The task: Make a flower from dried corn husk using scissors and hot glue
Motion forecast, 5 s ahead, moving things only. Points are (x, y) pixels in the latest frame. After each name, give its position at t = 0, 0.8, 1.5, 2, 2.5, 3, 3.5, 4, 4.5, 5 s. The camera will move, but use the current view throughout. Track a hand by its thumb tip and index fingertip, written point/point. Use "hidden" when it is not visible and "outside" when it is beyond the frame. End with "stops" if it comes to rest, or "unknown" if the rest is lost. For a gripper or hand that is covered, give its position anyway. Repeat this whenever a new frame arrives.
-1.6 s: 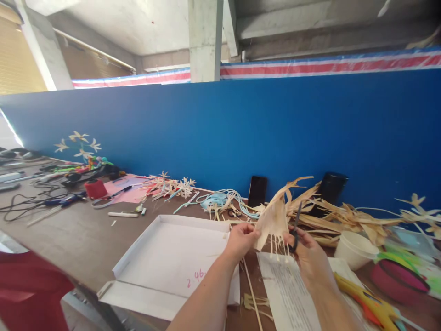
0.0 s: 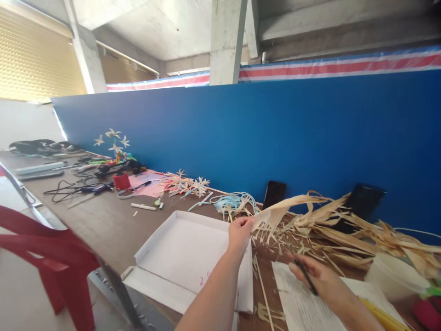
black-handled scissors: (300, 267) (304, 273) (325, 304) outside outside outside outside outside (306, 234) (301, 237)
dried corn husk piece: (270, 217) (282, 231) (299, 245) (309, 273) (307, 284) (304, 282) (296, 285) (285, 261) (292, 225) (283, 226)
left hand: (254, 219)/(255, 222) (264, 227)/(262, 232) (278, 240)/(271, 244) (283, 267)/(276, 271) (281, 281)/(274, 284) (274, 278)/(268, 283) (270, 279)/(267, 285) (269, 268)/(266, 274) (289, 240)/(283, 240) (281, 233)/(277, 239)
right hand: (291, 270)/(287, 255) (294, 272)/(288, 262) (315, 304)/(308, 292) outside outside outside outside (339, 329)/(329, 313) (293, 229)/(295, 227) (288, 235)/(287, 228)

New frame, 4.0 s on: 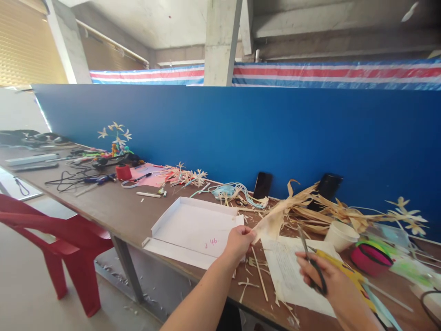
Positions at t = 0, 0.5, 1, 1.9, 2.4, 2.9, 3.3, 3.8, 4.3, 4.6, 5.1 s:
black-handled scissors: (309, 260) (285, 209) (282, 212) (286, 214) (282, 214) (284, 214) (284, 215) (284, 216) (286, 217) (277, 223) (273, 223)
dried corn husk piece: (269, 226) (275, 204) (269, 206) (264, 206) (263, 209) (272, 204) (274, 204) (278, 205) (270, 198) (262, 190) (266, 191)
left hand: (257, 232)/(255, 236) (273, 215)/(269, 215) (267, 211)/(264, 216) (266, 207)/(262, 208) (261, 203)/(260, 207) (266, 208)/(263, 212) (265, 209)/(263, 212) (267, 211)/(264, 213) (261, 206)/(259, 209) (255, 203)/(255, 205) (256, 204)/(257, 205)
right hand: (299, 257)/(295, 255) (276, 206)/(277, 205) (272, 211)/(272, 208) (275, 213)/(277, 206) (271, 215)/(274, 207) (274, 213)/(276, 210) (273, 213)/(276, 210) (273, 213)/(278, 215) (278, 211)/(277, 212) (272, 228)/(277, 223) (270, 226)/(278, 228)

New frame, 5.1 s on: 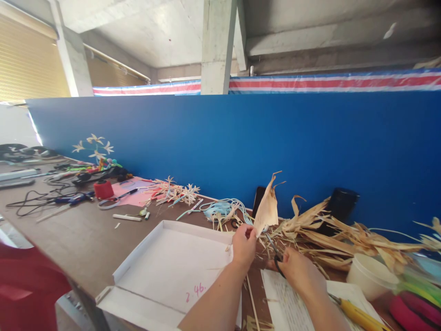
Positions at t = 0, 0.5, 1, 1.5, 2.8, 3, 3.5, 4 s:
black-handled scissors: (277, 257) (276, 256) (290, 244) (277, 259) (282, 253) stops
dried corn husk piece: (266, 212) (265, 214) (263, 218) (263, 221) (270, 229) (270, 229) (271, 236) (267, 237)
left hand: (254, 230)/(256, 231) (249, 229)/(251, 227) (244, 226)/(246, 223) (243, 225)/(245, 223) (257, 230)/(255, 235) (256, 231)/(255, 235) (262, 237)/(259, 241) (260, 238)/(258, 242)
right hand: (274, 261)/(285, 264) (272, 258)/(278, 258) (281, 242)/(283, 236) (270, 258)/(266, 254) (279, 257)/(276, 254) (279, 259)/(276, 255) unknown

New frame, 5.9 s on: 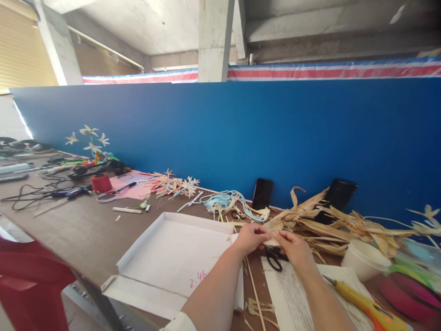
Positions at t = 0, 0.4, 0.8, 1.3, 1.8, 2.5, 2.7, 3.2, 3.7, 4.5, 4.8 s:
left hand: (272, 236)/(268, 237) (270, 231)/(265, 234) (267, 230)/(265, 232) (271, 234)/(268, 234) (267, 233)/(268, 232) (270, 234)/(272, 233) (271, 235)/(275, 234) (274, 237)/(279, 236) (272, 239)/(278, 239) (266, 234)/(269, 233) (274, 237)/(270, 240)

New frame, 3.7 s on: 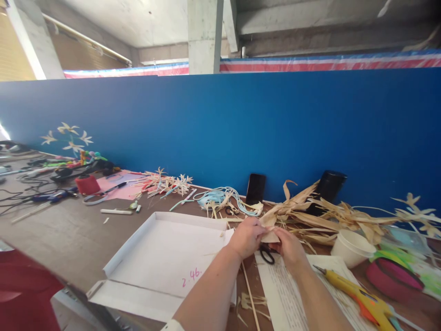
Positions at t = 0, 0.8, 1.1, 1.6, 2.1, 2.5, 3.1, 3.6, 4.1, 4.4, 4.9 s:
left hand: (264, 233)/(270, 233) (258, 229)/(262, 227) (267, 230)/(263, 233) (267, 230)/(262, 233) (266, 231)/(262, 233) (264, 230)/(262, 230) (266, 231)/(268, 229) (266, 233)/(269, 233) (264, 231)/(266, 231) (256, 228)/(261, 226) (268, 229)/(264, 234)

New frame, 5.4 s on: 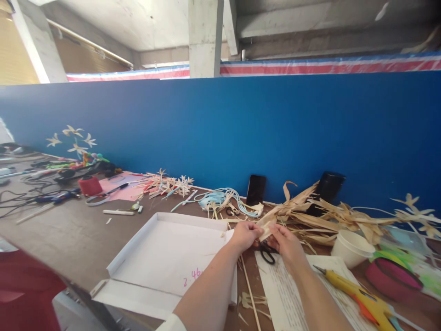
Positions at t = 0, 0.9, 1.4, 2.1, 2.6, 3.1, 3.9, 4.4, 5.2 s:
right hand: (270, 226)/(267, 224) (267, 229)/(265, 231) (268, 228)/(267, 233) stops

